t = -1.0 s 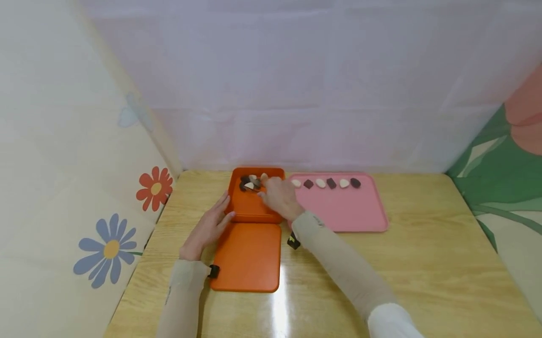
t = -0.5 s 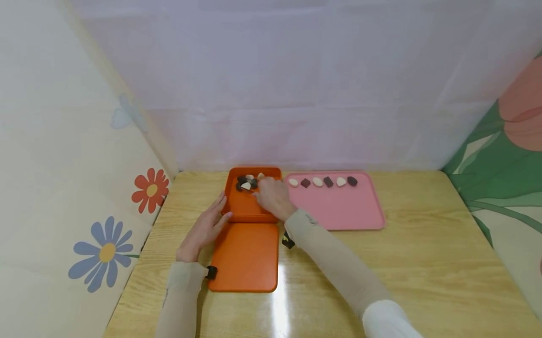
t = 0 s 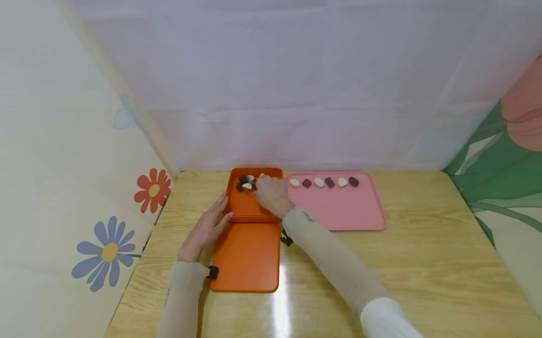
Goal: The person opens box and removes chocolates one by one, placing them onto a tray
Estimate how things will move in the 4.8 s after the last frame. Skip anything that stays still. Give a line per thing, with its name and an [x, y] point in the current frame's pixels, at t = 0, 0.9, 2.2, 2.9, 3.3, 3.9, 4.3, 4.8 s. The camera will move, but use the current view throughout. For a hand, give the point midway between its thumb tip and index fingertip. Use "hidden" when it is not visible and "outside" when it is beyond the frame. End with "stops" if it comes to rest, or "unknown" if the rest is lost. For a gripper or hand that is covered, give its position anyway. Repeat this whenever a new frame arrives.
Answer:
small metal tongs: [255, 188] [255, 184] [275, 179] [291, 185] [297, 190] [302, 193] stops
white heart-shaped chocolate: [247, 186] [248, 182] [264, 172] [279, 178] [285, 182] [293, 188] stops
right hand: [249, 191] [251, 189] [268, 181] [280, 189] [288, 191] [295, 197] [296, 201] [297, 202]

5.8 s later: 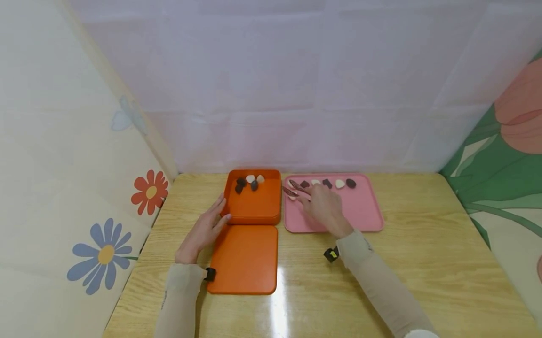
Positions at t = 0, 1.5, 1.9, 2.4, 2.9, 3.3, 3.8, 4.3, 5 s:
small metal tongs: [298, 191] [272, 181] [266, 185] [262, 186] [262, 186] [262, 188] [262, 188] [263, 186] [268, 183]
right hand: [290, 194] [265, 189] [260, 194] [257, 195] [255, 195] [255, 193] [255, 195] [257, 192] [258, 189]

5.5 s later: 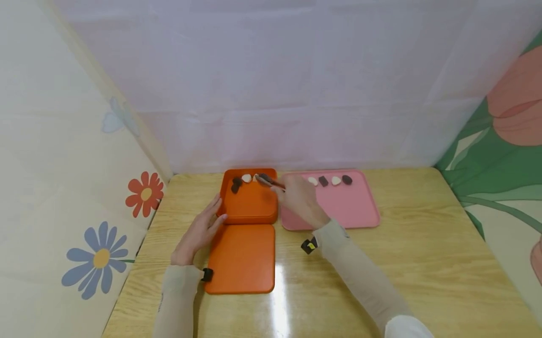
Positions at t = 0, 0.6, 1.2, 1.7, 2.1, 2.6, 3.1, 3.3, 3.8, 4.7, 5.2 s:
small metal tongs: [273, 183] [287, 184] [299, 188] [309, 192] [310, 195] [310, 195] [309, 190] [307, 188] [296, 184] [278, 182] [271, 181]
dark oval chocolate: [263, 177] [277, 177] [290, 181] [300, 187] [301, 190] [301, 194] stops
right hand: [264, 189] [277, 192] [290, 193] [298, 197] [301, 201] [300, 199] [302, 194] [300, 192] [289, 187] [271, 186] [266, 188]

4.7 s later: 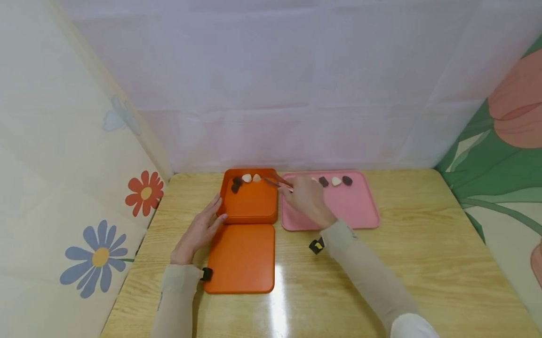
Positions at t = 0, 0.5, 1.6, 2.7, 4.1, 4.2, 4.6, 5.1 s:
small metal tongs: [279, 182] [271, 181] [265, 179] [262, 179] [269, 181] [270, 181] [277, 182] [286, 185]
cream white chocolate: [257, 177] [257, 177] [257, 177] [257, 177] [258, 174] [259, 174] [263, 172] [272, 174]
right hand: [271, 186] [266, 188] [260, 190] [258, 192] [264, 190] [265, 190] [271, 192] [278, 192]

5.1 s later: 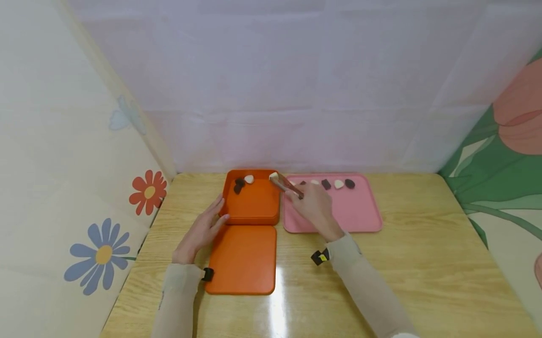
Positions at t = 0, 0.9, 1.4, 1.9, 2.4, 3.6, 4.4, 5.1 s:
small metal tongs: [288, 187] [314, 196] [323, 199] [328, 203] [328, 204] [327, 196] [294, 184] [270, 181]
cream white chocolate: [274, 176] [301, 185] [311, 188] [316, 192] stops
right hand: [280, 194] [304, 203] [314, 206] [319, 208] [321, 209] [318, 201] [287, 194] [262, 186]

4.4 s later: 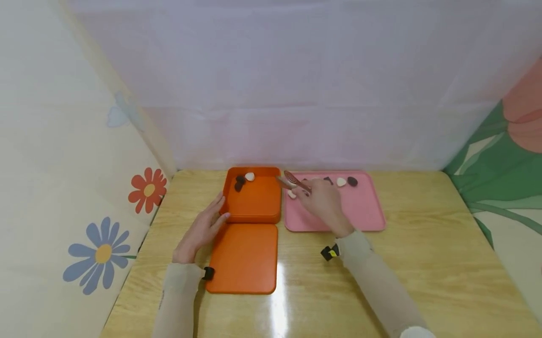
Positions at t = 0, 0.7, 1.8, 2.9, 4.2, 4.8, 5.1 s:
small metal tongs: [295, 183] [271, 179] [248, 188] [247, 188] [260, 184] [281, 188] [290, 190]
dark rectangular chocolate: [238, 187] [238, 187] [238, 187] [239, 186] [248, 177] [267, 179] [276, 179]
right hand: [288, 193] [263, 184] [244, 197] [243, 197] [255, 192] [275, 198] [281, 194]

